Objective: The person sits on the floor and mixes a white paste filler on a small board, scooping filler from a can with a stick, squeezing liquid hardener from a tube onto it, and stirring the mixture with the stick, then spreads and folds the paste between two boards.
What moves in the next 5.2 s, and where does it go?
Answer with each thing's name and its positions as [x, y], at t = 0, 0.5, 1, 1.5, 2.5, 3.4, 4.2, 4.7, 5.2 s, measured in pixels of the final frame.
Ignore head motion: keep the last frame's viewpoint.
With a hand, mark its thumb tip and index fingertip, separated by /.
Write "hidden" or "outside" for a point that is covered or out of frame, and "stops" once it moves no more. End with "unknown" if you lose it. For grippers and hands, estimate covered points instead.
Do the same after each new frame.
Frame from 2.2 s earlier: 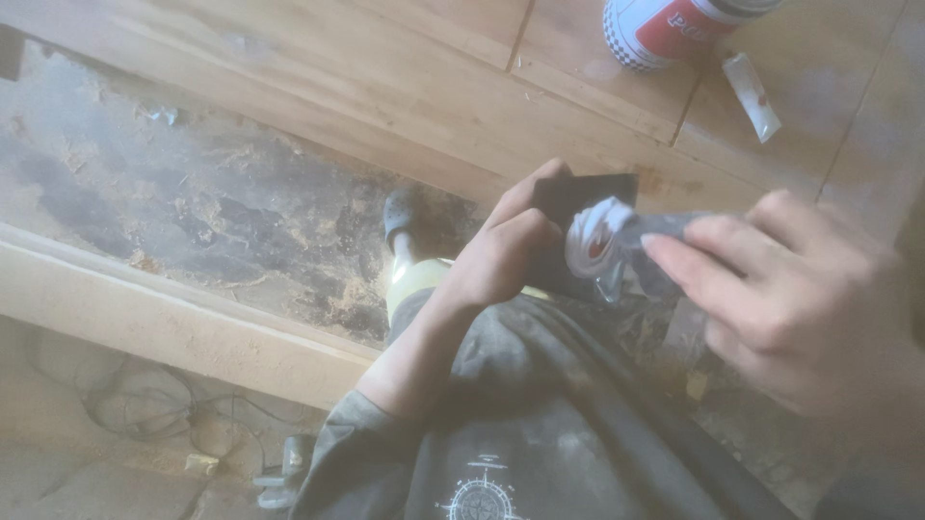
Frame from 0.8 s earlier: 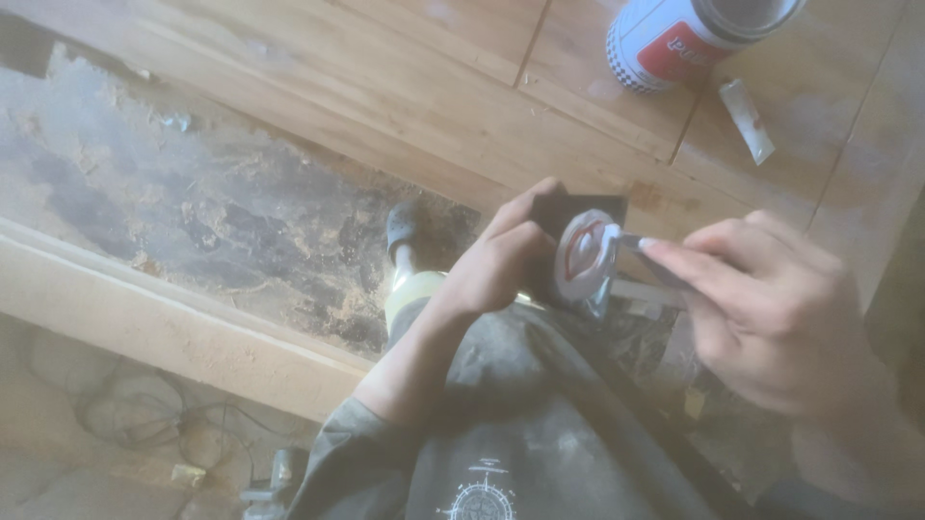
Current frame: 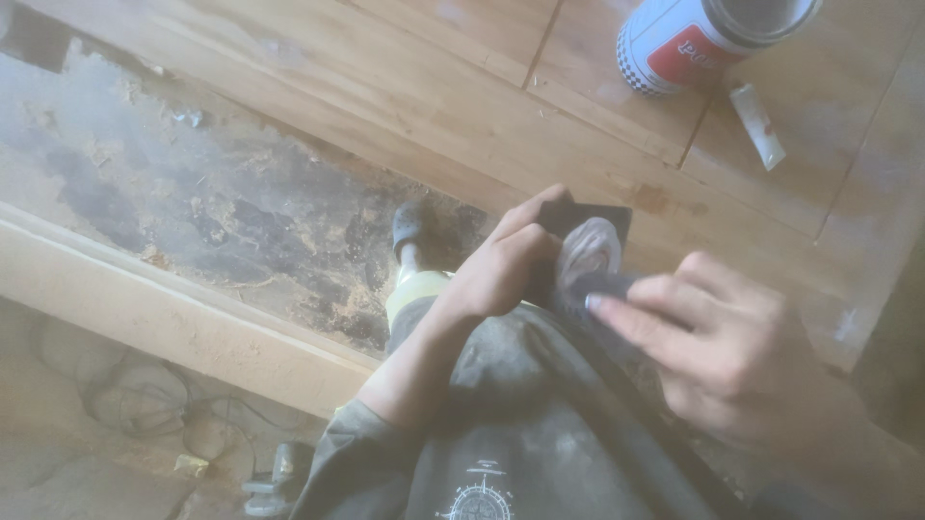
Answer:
wide dark metal scraper plate: [581, 256] [568, 246] [570, 244] [567, 245] [585, 254] [561, 231] [565, 242] [555, 248] [559, 256]
dark metal scraper blade: [607, 300] [625, 291] [621, 296] [605, 301] [610, 293] [618, 296] [596, 295] [623, 260] [598, 286]
left hand: [542, 239]/[561, 200] [536, 231]/[556, 210] [543, 232]/[565, 195] [539, 237]/[558, 210] [555, 240]/[569, 210] [550, 250]/[545, 232] [525, 229]/[539, 195] [524, 235]/[546, 213] [525, 241]/[545, 221]
right hand: [681, 339]/[612, 284] [699, 333]/[643, 294] [688, 320]/[629, 271] [672, 319]/[620, 281] [683, 324]/[624, 279] [671, 323]/[627, 293] [661, 323]/[596, 286] [677, 281]/[640, 248] [667, 316]/[602, 273]

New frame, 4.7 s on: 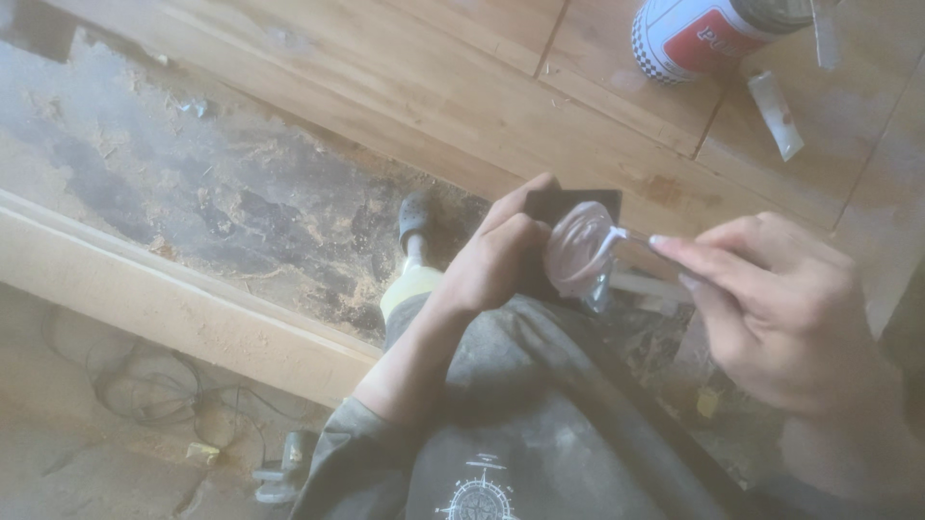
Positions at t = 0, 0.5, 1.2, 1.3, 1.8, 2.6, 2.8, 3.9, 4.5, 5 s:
wide dark metal scraper plate: [568, 243] [573, 251] [557, 233] [557, 230] [563, 232] [553, 225] [551, 221] [571, 224] [571, 217] [556, 221]
dark metal scraper blade: [640, 256] [614, 282] [612, 285] [598, 295] [609, 264] [616, 239] [620, 256] [635, 235] stops
left hand: [537, 229]/[559, 206] [538, 236]/[559, 215] [527, 214]/[546, 204] [527, 214]/[544, 206] [530, 216]/[554, 198] [519, 205]/[548, 185] [520, 207]/[547, 195] [538, 201]/[558, 167] [541, 203]/[557, 204] [529, 204]/[553, 179]
right hand: [695, 277]/[659, 244] [685, 313]/[619, 269] [668, 312]/[620, 279] [657, 322]/[609, 290] [665, 298]/[613, 261] [665, 269]/[623, 240] [676, 268]/[622, 235] [678, 252]/[633, 222] [655, 259]/[623, 233] [677, 276]/[636, 238]

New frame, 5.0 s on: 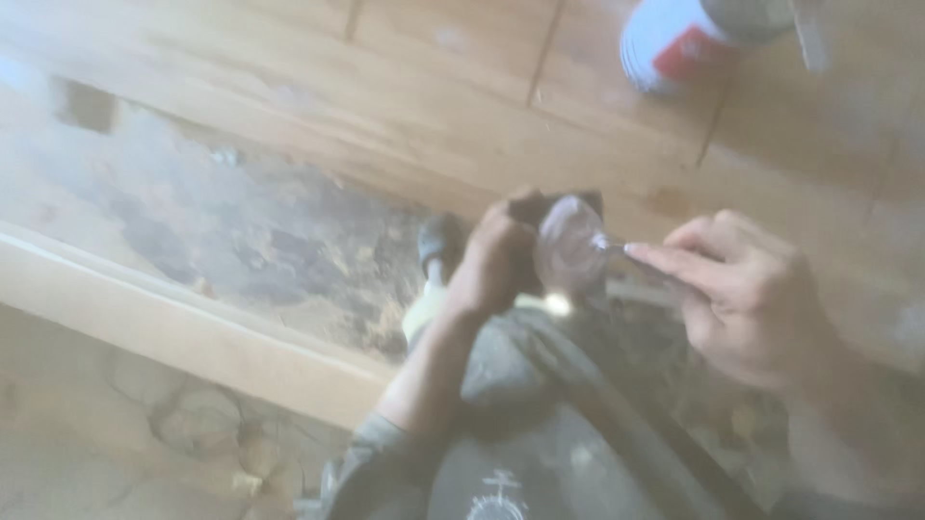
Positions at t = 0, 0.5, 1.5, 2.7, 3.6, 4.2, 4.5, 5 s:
wide dark metal scraper plate: [556, 243] [557, 225] [529, 222] [552, 209] [558, 198] [566, 210] [565, 207] [498, 208]
dark metal scraper blade: [624, 259] [618, 273] [647, 289] [693, 233] [693, 292] [685, 292] [672, 312] [683, 394]
left hand: [526, 229]/[551, 201] [519, 204]/[558, 183] [479, 200]/[521, 166] [499, 206]/[508, 169] [507, 193]/[524, 185] [513, 214]/[525, 212] [508, 210]/[523, 199] [472, 215]/[460, 190]
right hand: [675, 294]/[627, 259] [668, 293]/[621, 256] [671, 318]/[661, 282] [705, 253]/[733, 220] [729, 301]/[737, 301] [737, 315]/[710, 300] [714, 331]/[705, 320] [674, 383]/[686, 366]

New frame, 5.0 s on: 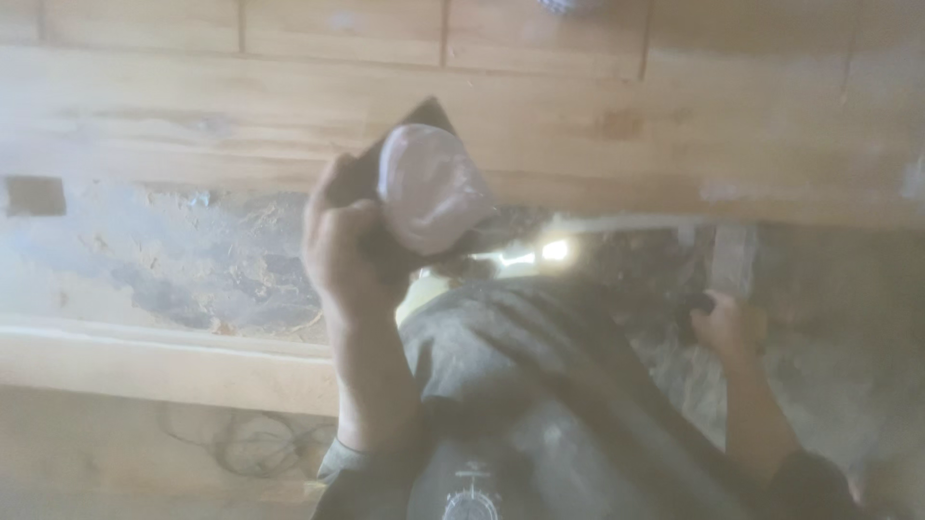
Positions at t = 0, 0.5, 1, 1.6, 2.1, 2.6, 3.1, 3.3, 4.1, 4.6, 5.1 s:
wide dark metal scraper plate: [410, 191] [473, 186] [543, 232] [567, 258] [572, 255] [547, 239] [520, 205] [535, 184] [629, 179] [569, 156] [558, 157]
dark metal scraper blade: [694, 313] [701, 281] [711, 235] [697, 214] [653, 221] [599, 228] [616, 239] [753, 217] [718, 234] [668, 228] [745, 163]
left hand: [385, 206]/[364, 184] [407, 191]/[420, 146] [495, 220]/[513, 185] [517, 242]/[535, 190] [545, 227]/[552, 192] [534, 179]/[551, 197] [500, 159]/[524, 172] [514, 164]/[519, 140] [564, 149]/[611, 107] [504, 133]/[539, 100] [500, 166]/[510, 140]
right hand: [682, 304]/[692, 284] [708, 307]/[730, 310] [723, 226]/[750, 200] [716, 188]/[728, 154] [656, 198]/[666, 170] [589, 216]/[598, 191] [619, 232]/[617, 214] [778, 224]/[766, 222] [701, 291]/[741, 289] [655, 260]/[682, 270] [776, 187]/[812, 186]

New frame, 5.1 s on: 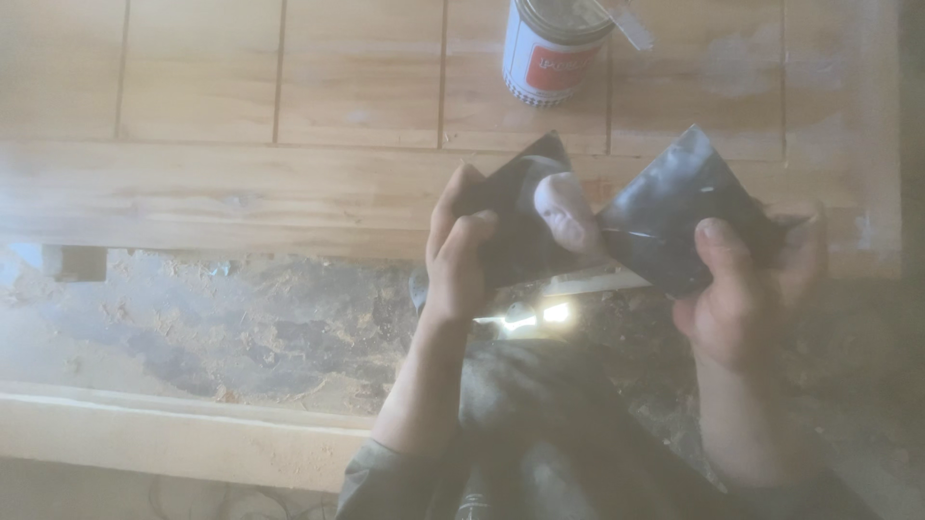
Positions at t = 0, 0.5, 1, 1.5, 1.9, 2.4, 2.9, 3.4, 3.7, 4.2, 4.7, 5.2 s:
wide dark metal scraper plate: [530, 214] [534, 205] [554, 231] [528, 213] [525, 203] [553, 228] [566, 240] [573, 248] [561, 254] [543, 251] [539, 258] [552, 262]
dark metal scraper blade: [684, 214] [621, 295] [689, 244] [623, 318] [699, 270] [687, 250] [672, 254] [649, 259] [636, 268] [574, 255] [570, 259] [638, 268]
left hand: [483, 221]/[491, 201] [486, 208]/[491, 199] [506, 236]/[509, 226] [475, 223]/[483, 208] [514, 246]/[505, 179] [534, 273]/[543, 204] [553, 298]/[524, 228] [558, 308]/[560, 228] [540, 292]/[550, 228] [518, 263]/[541, 227] [512, 263]/[538, 238] [495, 256]/[536, 211]
right hand: [710, 232]/[740, 231] [642, 306]/[664, 307] [711, 262]/[738, 277] [639, 319]/[651, 304] [703, 272]/[722, 237] [693, 242]/[709, 223] [666, 237]/[679, 216] [640, 247]/[658, 233] [620, 258]/[634, 246] [599, 270]/[574, 259] [603, 276]/[574, 259] [656, 283]/[653, 250]

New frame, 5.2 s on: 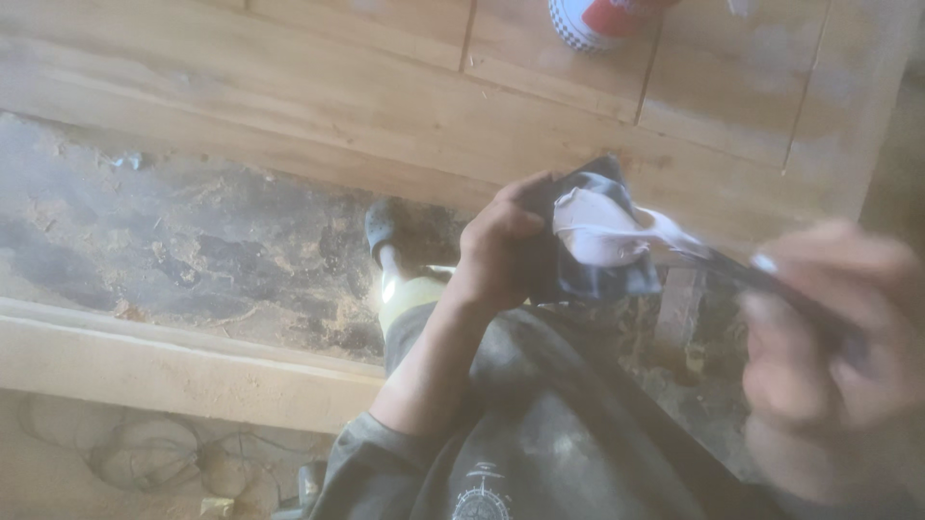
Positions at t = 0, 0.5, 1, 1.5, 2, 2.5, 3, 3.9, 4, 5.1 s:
wide dark metal scraper plate: [587, 235] [580, 245] [558, 235] [542, 211] [565, 217] [554, 215] [593, 244] [543, 268] [552, 274] [554, 239]
dark metal scraper blade: [730, 270] [660, 303] [650, 281] [700, 234] [686, 244] [673, 279] [657, 211] [723, 274] [729, 263] [675, 281]
left hand: [528, 218]/[576, 175] [517, 215]/[564, 171] [491, 212]/[535, 166] [496, 204]/[499, 152] [509, 208]/[534, 194] [490, 202]/[525, 180] [528, 206]/[558, 190] [496, 219]/[541, 194] [504, 232]/[547, 205] [517, 195]/[551, 181]
right hand: [743, 289]/[762, 256] [648, 351]/[662, 327] [648, 316]/[643, 301] [706, 271]/[703, 239] [697, 272]/[685, 234] [690, 281]/[684, 260] [672, 170]/[641, 165] [733, 254]/[748, 221] [733, 239]/[762, 192] [665, 264]/[674, 222]

